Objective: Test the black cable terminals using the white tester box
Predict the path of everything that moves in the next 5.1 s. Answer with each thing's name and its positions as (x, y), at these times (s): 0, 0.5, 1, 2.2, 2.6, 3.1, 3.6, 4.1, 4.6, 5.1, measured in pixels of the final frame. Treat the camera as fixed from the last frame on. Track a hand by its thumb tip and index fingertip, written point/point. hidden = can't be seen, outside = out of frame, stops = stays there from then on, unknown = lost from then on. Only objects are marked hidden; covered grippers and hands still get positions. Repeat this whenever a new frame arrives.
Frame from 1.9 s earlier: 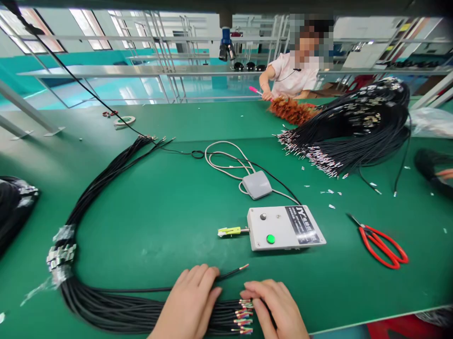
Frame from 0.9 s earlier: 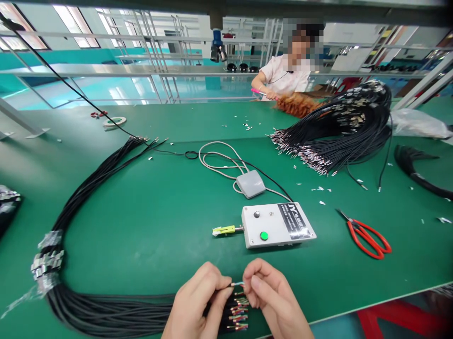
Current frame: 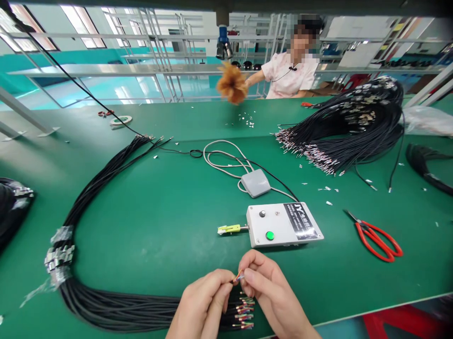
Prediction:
black cable with stripped end: (234, 281) (233, 276) (229, 278) (164, 290) (170, 293) (211, 240) (214, 235) (217, 232) (216, 231) (206, 230)
left hand: (228, 283)/(236, 298) (226, 282)/(235, 289) (223, 279)/(233, 267) (234, 263)/(236, 269) (229, 256)/(231, 267) (207, 241)/(209, 249) (212, 230)/(212, 237) (215, 228)/(216, 235) (215, 226)/(215, 234) (206, 226)/(206, 233)
right hand: (244, 271)/(241, 274) (247, 270)/(242, 276) (232, 280)/(232, 280) (237, 267)/(237, 280) (249, 265)/(246, 259) (236, 237)/(233, 236) (236, 228)/(237, 233) (237, 229)/(236, 233) (295, 249)/(285, 246) (286, 257)/(273, 257)

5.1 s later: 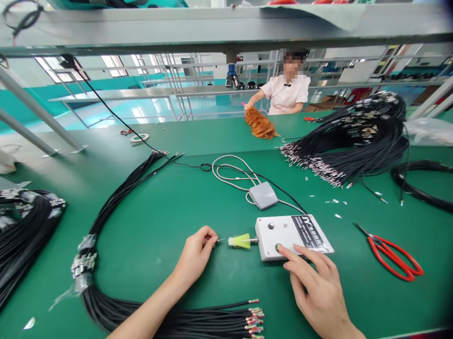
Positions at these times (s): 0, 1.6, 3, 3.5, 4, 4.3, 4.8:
black cable with stripped end: (217, 241) (170, 249) stops
black cable with stripped end: (226, 305) (246, 280) (248, 288) (184, 299) (186, 298) (188, 296) (189, 295)
left hand: (218, 237)/(218, 244) (252, 282)/(247, 289) (249, 287)/(251, 276) (246, 291)/(251, 275) (248, 293)/(252, 277) (248, 293)/(253, 279) (250, 301)/(262, 291)

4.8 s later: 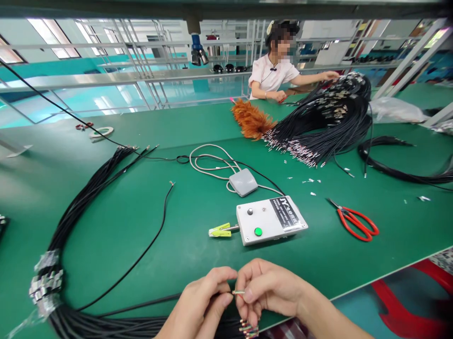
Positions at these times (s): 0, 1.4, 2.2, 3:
black cable with stripped end: (159, 300) (155, 316) (202, 239) (206, 237)
left hand: (228, 291)/(239, 279) (227, 265)/(230, 278) (199, 235)/(201, 243) (205, 233)/(206, 241)
right hand: (244, 300)/(240, 302) (243, 273)/(237, 266) (228, 228)/(229, 235) (230, 233)/(228, 227)

